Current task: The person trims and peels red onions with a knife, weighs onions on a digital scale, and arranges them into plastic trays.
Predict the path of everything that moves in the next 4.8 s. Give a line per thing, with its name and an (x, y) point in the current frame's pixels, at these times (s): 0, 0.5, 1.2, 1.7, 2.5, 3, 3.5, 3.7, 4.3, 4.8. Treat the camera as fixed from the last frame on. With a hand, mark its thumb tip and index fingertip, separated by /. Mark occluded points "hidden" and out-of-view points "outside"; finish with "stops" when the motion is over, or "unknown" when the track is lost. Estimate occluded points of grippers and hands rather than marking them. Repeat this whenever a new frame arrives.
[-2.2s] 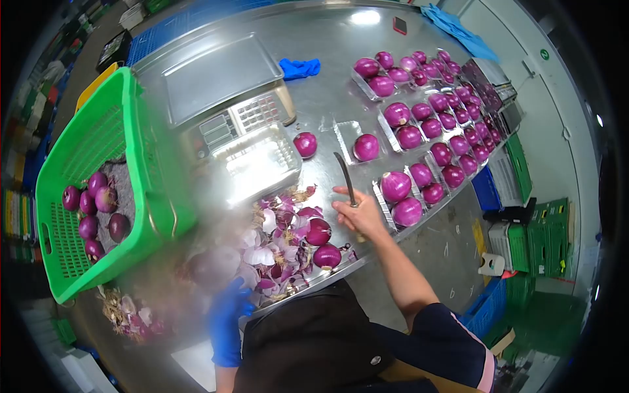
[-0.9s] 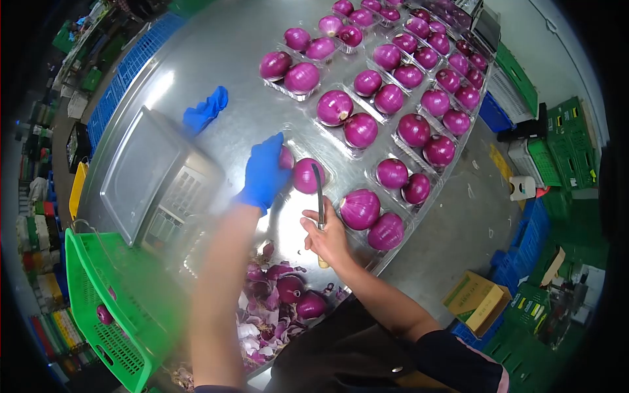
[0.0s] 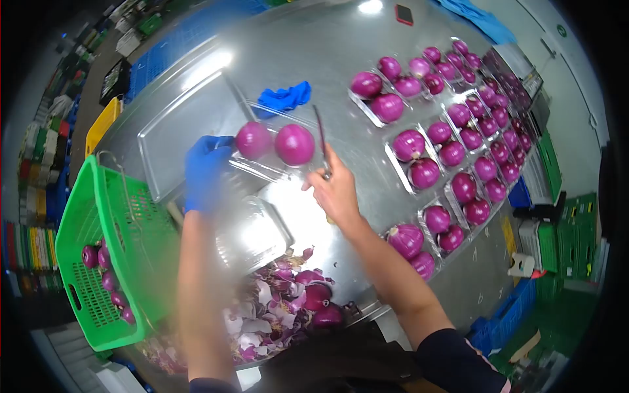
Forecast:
curved knife: (324, 157) (243, 125) (241, 136) (388, 225) (326, 295) (347, 302) (375, 264) (380, 252) (344, 290) (282, 306)
small peeled red onion: (254, 140) (189, 140) (194, 138) (355, 165) (378, 174) stops
medium peeled red onion: (294, 144) (213, 126) (219, 125) (376, 190) (393, 200) stops
clear plastic tray: (275, 145) (203, 137) (207, 135) (365, 179) (383, 189) stops
clear plastic tray: (248, 236) (248, 236) (248, 236) (248, 236) (248, 236) (241, 240) (356, 246) (355, 206) (346, 219) (328, 226)
left hand: (225, 150)/(228, 143) (168, 157)/(172, 156) (181, 151)/(183, 144) (325, 168)/(336, 156) (245, 277)/(240, 261) (241, 281)/(238, 270) (282, 338)/(285, 324) (241, 365)/(219, 349) (81, 361)/(66, 346) (87, 345)/(72, 326)
right hand: (312, 175)/(320, 143) (226, 131)/(236, 116) (233, 142)/(241, 122) (366, 232)/(366, 222) (314, 312)/(308, 299) (329, 315)/(324, 303) (358, 272)/(366, 251) (369, 244)/(378, 231) (330, 286)/(340, 274) (271, 300)/(280, 291)

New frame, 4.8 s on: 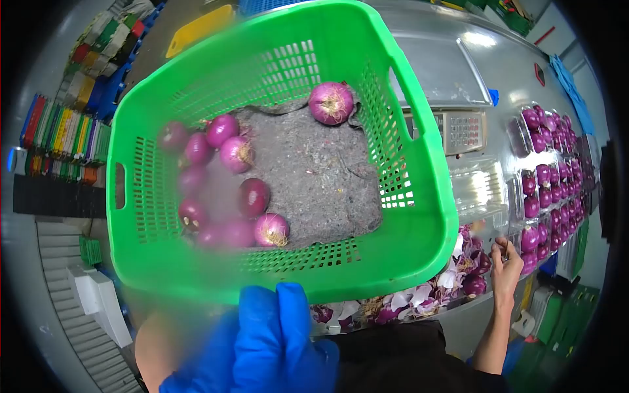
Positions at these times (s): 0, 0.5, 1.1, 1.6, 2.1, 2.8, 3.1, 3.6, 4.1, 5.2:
curved knife: (503, 253) (432, 324) (414, 320) (432, 310) (445, 347) (469, 306) (448, 337) (451, 300) (478, 306) (466, 329)
large red onion: (271, 230) (271, 230) (304, 265) (396, 348) (435, 342) (432, 332) (422, 331) (401, 333) (457, 328) (450, 334)
left hand: (292, 341)/(307, 279) (269, 217)/(274, 190) (285, 232)/(281, 220) (397, 381)/(389, 245) (430, 364)/(441, 312) (429, 337)/(424, 302) (402, 326)/(428, 311) (377, 333)/(410, 310) (458, 350)/(430, 302) (455, 352)/(437, 302)
right hand: (498, 246)/(498, 242) (419, 321)/(421, 321) (411, 327)/(413, 317) (426, 323)/(431, 314) (446, 357)/(466, 339) (472, 320)/(471, 317) (450, 347)/(463, 330) (454, 308)/(450, 306) (463, 347)/(454, 306) (477, 338)/(465, 308)

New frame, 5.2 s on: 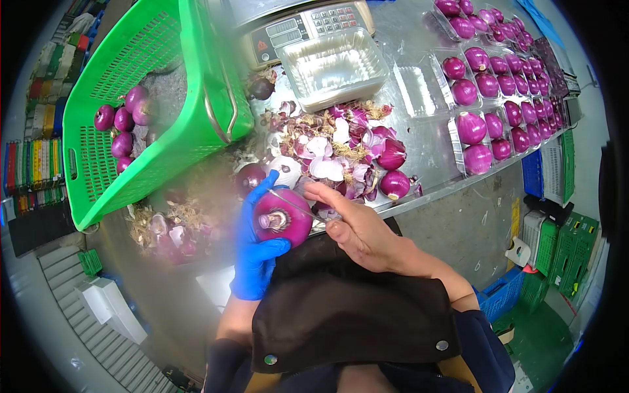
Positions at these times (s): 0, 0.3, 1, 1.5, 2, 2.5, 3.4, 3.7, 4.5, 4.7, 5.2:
curved knife: (310, 213) (301, 221) (293, 213) (318, 210) (308, 211) (295, 209) (319, 191) (323, 189) (329, 217) (332, 216) (320, 214)
large red onion: (283, 218) (284, 216) (289, 218) (293, 220) (287, 212) (286, 206) (299, 213) (290, 212) (278, 213) (283, 217) (286, 214)
left hand: (289, 244)/(269, 180) (286, 239)/(268, 182) (302, 239)/(277, 185) (306, 245)/(286, 190) (280, 228)/(277, 186) (266, 212)/(280, 187) (286, 218)/(295, 191) (271, 215)/(289, 193) (283, 228)/(271, 183) (285, 233)/(281, 184) (286, 226)/(281, 184)
right hand: (322, 226)/(312, 187) (312, 229)/(305, 189) (308, 226)/(308, 193) (313, 213)/(313, 202) (312, 214)/(310, 174) (305, 221)/(304, 177) (319, 199)/(315, 187) (322, 196)/(325, 158) (339, 227)/(358, 207) (342, 224)/(359, 204) (333, 227)/(338, 209)

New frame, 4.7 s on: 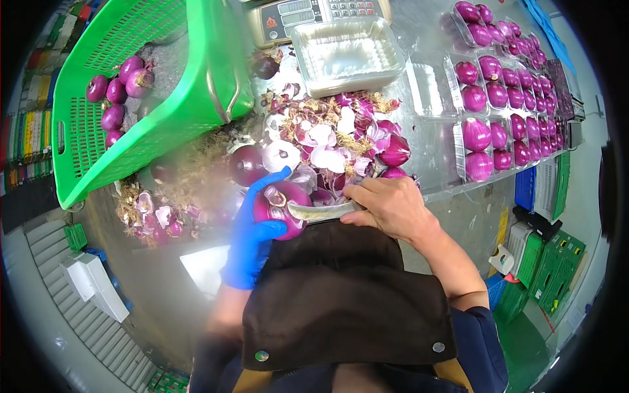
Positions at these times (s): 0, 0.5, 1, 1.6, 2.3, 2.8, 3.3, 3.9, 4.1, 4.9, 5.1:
curved knife: (332, 211) (319, 207) (333, 210) (341, 215) (344, 216) (336, 205) (333, 214) (323, 213) (320, 211) (326, 194) (315, 176)
large red onion: (282, 209) (285, 206) (286, 212) (290, 213) (297, 218) (297, 211) (286, 202) (276, 199) (278, 198) (270, 218) (269, 209)
left hand: (284, 228)/(281, 172) (285, 220)/(281, 172) (289, 228)/(289, 175) (291, 228)/(294, 176) (295, 237)/(308, 184) (300, 230)/(294, 173) (302, 228)/(274, 168) (300, 215)/(262, 162) (303, 216)/(262, 163) (288, 236)/(249, 194) (275, 234)/(254, 181)
right hand: (343, 221)/(362, 201) (332, 223)/(338, 203) (341, 221)/(351, 201) (352, 226)/(368, 204) (353, 225)/(370, 202) (343, 221)/(349, 200) (338, 227)/(358, 210) (329, 224)/(350, 221) (327, 223)/(348, 219) (321, 203)/(330, 215) (313, 202)/(319, 182)

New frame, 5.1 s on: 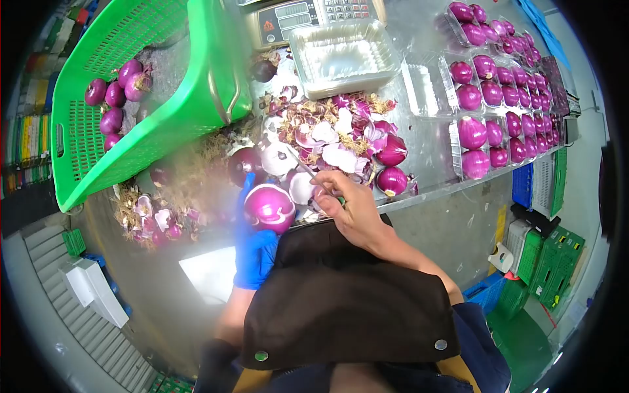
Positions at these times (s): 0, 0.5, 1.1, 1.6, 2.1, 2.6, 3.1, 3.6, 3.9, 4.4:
curved knife: (314, 175) (317, 220) (320, 215) (332, 210) (304, 204) (325, 169) (306, 224) (313, 222) (318, 225) (322, 211)
large red onion: (269, 208) (275, 206) (278, 209) (279, 232) (282, 224) (279, 225) (272, 211) (276, 217) (281, 224) (277, 236)
left hand: (276, 233)/(253, 181) (295, 221)/(263, 181) (298, 229)/(268, 182) (298, 253)/(271, 207) (296, 243)/(268, 195) (281, 249)/(267, 192) (290, 230)/(260, 187) (293, 239)/(268, 187) (297, 249)/(276, 192) (295, 259)/(270, 208)
right hand: (313, 200)/(318, 182) (324, 232)/(347, 215) (320, 225)/(345, 215) (334, 208)/(339, 222) (292, 225)/(298, 191) (315, 180)/(325, 170) (315, 235)/(336, 220) (319, 232)/(343, 217) (319, 233)/(342, 226) (323, 218)/(333, 221)

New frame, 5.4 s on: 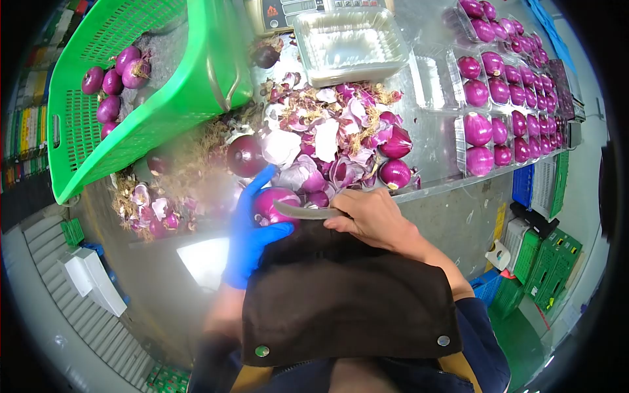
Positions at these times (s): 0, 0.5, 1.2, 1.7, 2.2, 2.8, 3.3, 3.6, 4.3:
curved knife: (316, 213) (320, 215) (319, 174) (307, 200) (318, 180) (329, 163) (276, 191) (376, 12) hidden
large red onion: (276, 208) (280, 213) (288, 212) (284, 201) (287, 211) (276, 222) (274, 180) (318, 34) outside
left hand: (295, 229)/(270, 174) (298, 236)/(275, 180) (307, 240)/(260, 167) (306, 218)/(267, 168) (309, 232)/(274, 181) (282, 241)/(269, 188) (225, 187)/(260, 164) (200, 168)/(248, 98) (33, 181)/(43, 152)
right hand: (324, 228)/(341, 210) (324, 226)/(346, 216) (303, 203)/(299, 191) (304, 221)/(306, 169) (306, 201)/(309, 170) (322, 172)/(320, 157) (279, 223)/(265, 151) (327, 43)/(325, 12) outside

